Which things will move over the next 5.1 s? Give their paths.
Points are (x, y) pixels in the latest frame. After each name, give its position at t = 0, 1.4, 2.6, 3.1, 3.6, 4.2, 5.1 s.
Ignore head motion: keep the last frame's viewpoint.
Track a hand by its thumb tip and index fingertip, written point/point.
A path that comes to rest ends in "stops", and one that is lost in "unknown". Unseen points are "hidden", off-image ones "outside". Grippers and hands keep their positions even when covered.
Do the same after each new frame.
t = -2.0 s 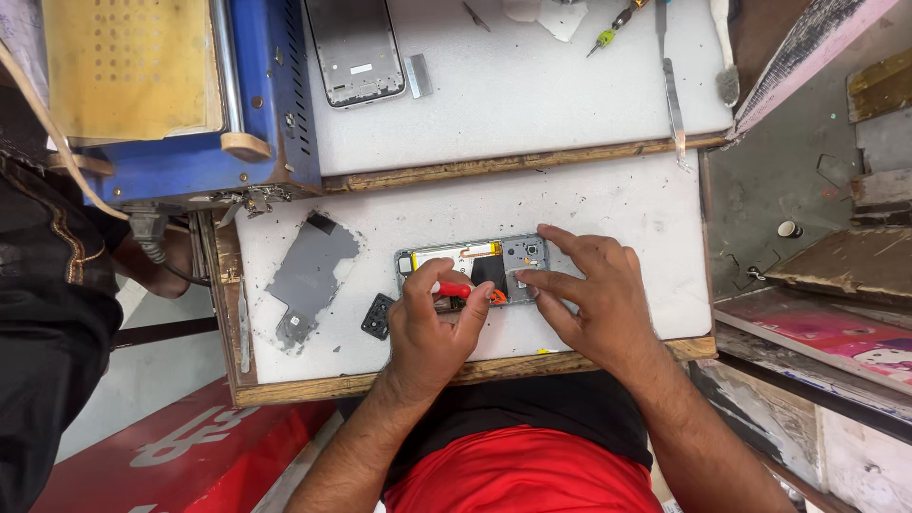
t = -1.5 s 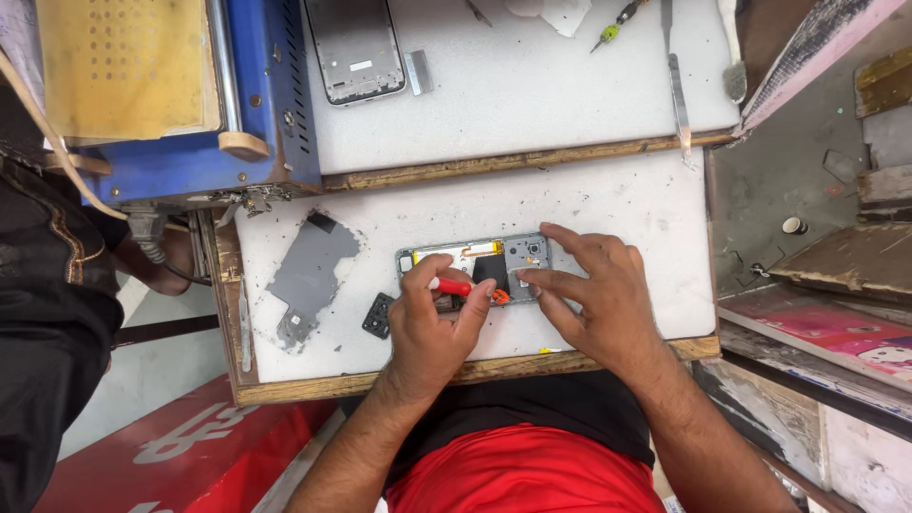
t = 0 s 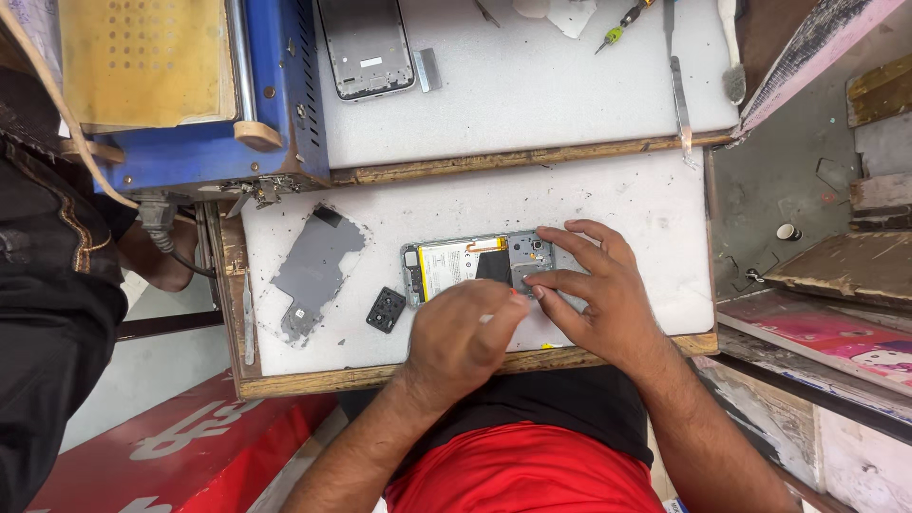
red and orange precision screwdriver: (513, 295) (489, 293) (475, 281) (525, 305) (503, 292) (521, 303) (518, 308)
left hand: (518, 308)/(514, 297) (509, 298)/(485, 268) (496, 282)/(464, 246) (538, 324)/(568, 312) (526, 313)/(565, 287) (519, 313)/(560, 297) (530, 322)/(566, 314)

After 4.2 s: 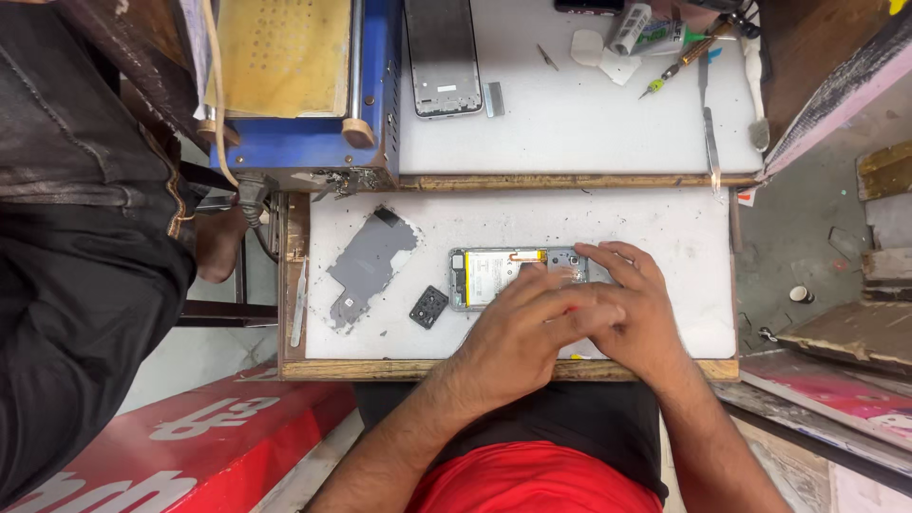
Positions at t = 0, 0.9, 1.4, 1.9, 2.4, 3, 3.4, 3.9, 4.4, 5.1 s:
red and orange precision screwdriver: (570, 308) (566, 313) (563, 312) (340, 265) (295, 261) (387, 290) (419, 290) (425, 290) stops
left hand: (565, 319)/(610, 303) (574, 328)/(615, 320) (568, 327)/(606, 321) (370, 272)/(327, 261) (312, 259)/(251, 239) (399, 291)/(345, 265) (433, 295)/(392, 269) (437, 294)/(402, 267) (436, 296)/(401, 271) (441, 298)/(406, 274)

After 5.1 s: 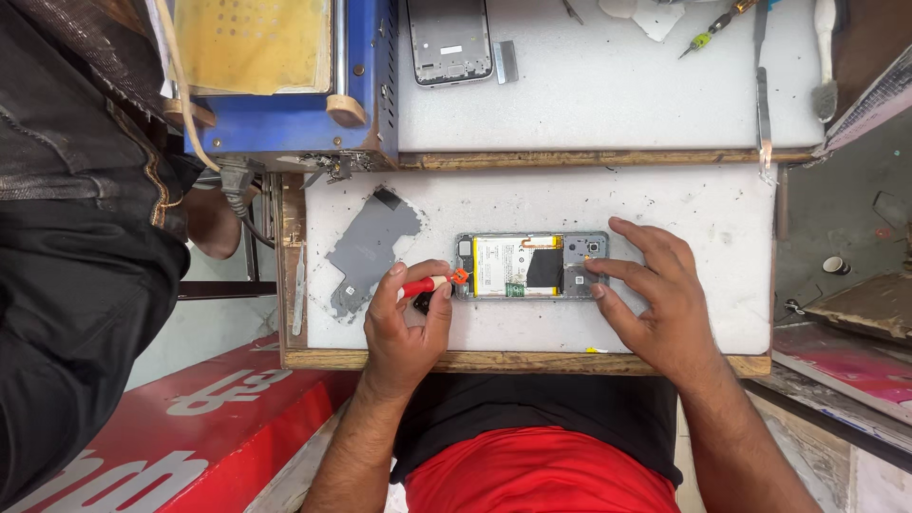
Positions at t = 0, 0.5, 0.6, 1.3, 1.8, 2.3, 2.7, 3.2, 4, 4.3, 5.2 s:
red and orange precision screwdriver: (432, 284) (433, 286) (434, 286) hidden hidden hidden hidden hidden hidden hidden (465, 266)
left hand: (445, 286)/(406, 265) (444, 287)/(404, 268) (447, 287)/(408, 269) (482, 288)/(504, 255) (468, 271)/(469, 247) (473, 285)/(488, 264) (461, 290)/(491, 264) (456, 290)/(485, 265) (464, 290)/(488, 264) (470, 283)/(477, 260) (459, 273)/(460, 250)
right hand: (596, 291)/(592, 265) (597, 292)/(592, 265) (597, 292)/(592, 265) (596, 292)/(591, 265) (594, 291)/(589, 266) (595, 287)/(590, 263) (537, 303)/(531, 237) (486, 275)/(456, 234) (483, 277)/(468, 224) (490, 273)/(489, 212) (509, 311)/(494, 306)

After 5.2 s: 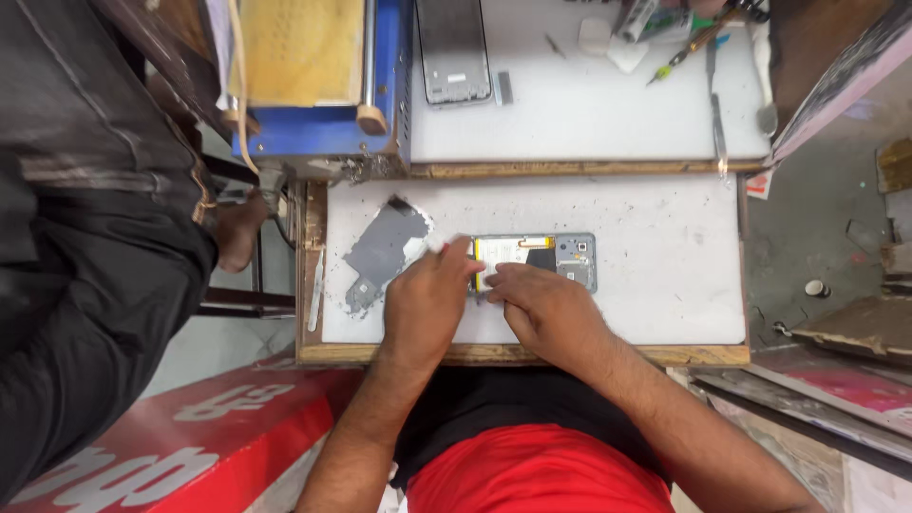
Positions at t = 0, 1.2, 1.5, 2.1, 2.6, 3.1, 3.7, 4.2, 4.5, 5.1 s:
red and orange precision screwdriver: (470, 258) (448, 251) (456, 253) hidden hidden hidden hidden hidden hidden (423, 261)
left hand: (465, 265)/(466, 242) (462, 252)/(435, 223) (468, 254)/(448, 235) (462, 276)/(468, 266) (474, 281)/(480, 268) (483, 264)/(468, 263) (465, 277)/(474, 255) (466, 271)/(470, 242) (470, 271)/(477, 246) (435, 259)/(396, 232)

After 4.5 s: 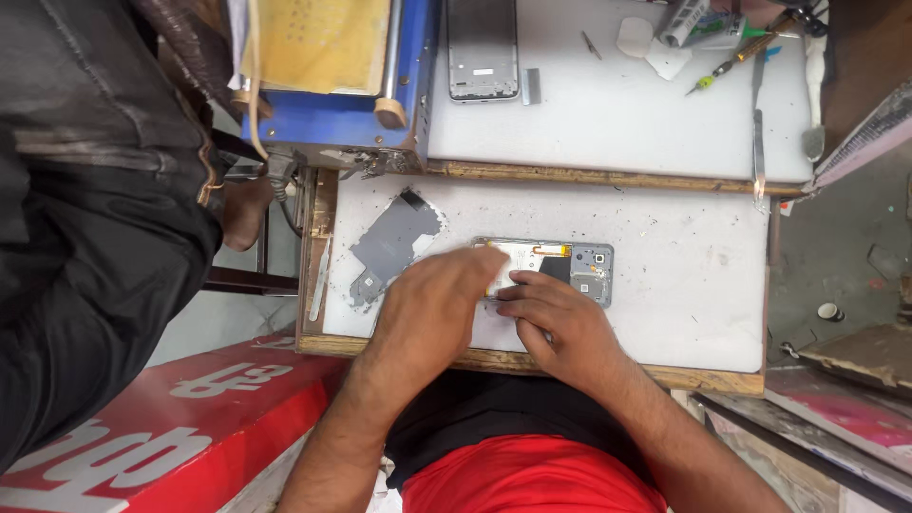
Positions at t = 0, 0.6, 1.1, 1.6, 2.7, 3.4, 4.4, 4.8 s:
red and orange precision screwdriver: hidden (434, 265) (474, 243) (572, 236) hidden (594, 230) (589, 238) hidden
left hand: (482, 280)/(492, 256) (446, 263)/(409, 234) (490, 243)/(452, 205) (584, 242)/(568, 195) (599, 256)/(663, 227) (602, 240)/(615, 186) (596, 245)/(599, 206) (600, 257)/(631, 225)
right hand: (524, 317)/(506, 309) (532, 318)/(514, 309) (661, 278)/(655, 253) (646, 285)/(641, 257) (649, 286)/(643, 258) (648, 284)/(639, 260) stops

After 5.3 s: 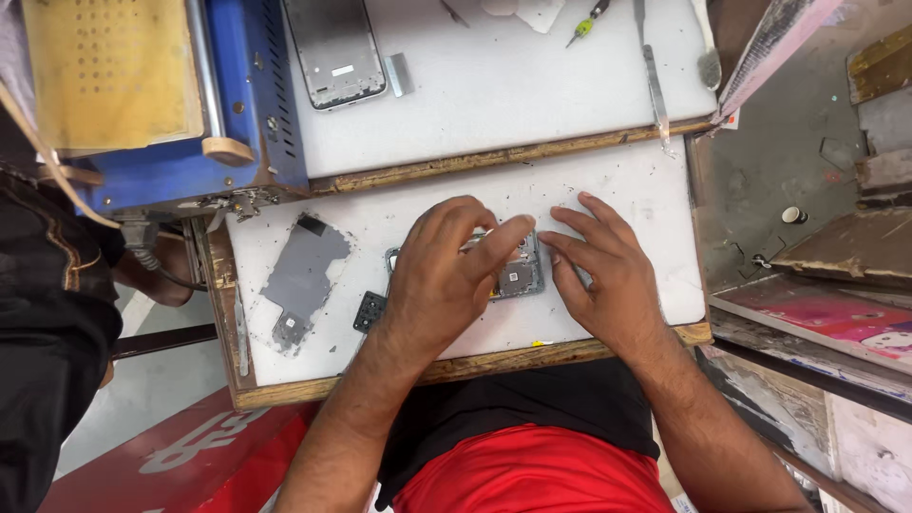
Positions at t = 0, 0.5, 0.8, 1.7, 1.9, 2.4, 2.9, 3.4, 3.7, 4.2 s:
red and orange precision screwdriver: hidden hidden hidden (459, 240) (285, 271) (203, 294) (211, 301) (441, 283) (484, 285) (469, 296)
left hand: (491, 246)/(524, 216) (497, 246)/(528, 205) (497, 245)/(532, 207) (466, 246)/(462, 208) (310, 271)/(224, 254) (227, 287)/(142, 289) (240, 288)/(154, 291) (459, 294)/(397, 257) (505, 297)/(452, 256) (487, 298)/(448, 272)
right hand: (561, 260)/(545, 237) (561, 261)/(545, 238) (560, 260)/(544, 237) (563, 257)/(546, 237) (560, 261)/(544, 238) (549, 263)/(530, 242) (552, 263)/(534, 241) (546, 285)/(536, 262) (536, 305)/(535, 280) (547, 281)/(555, 268)

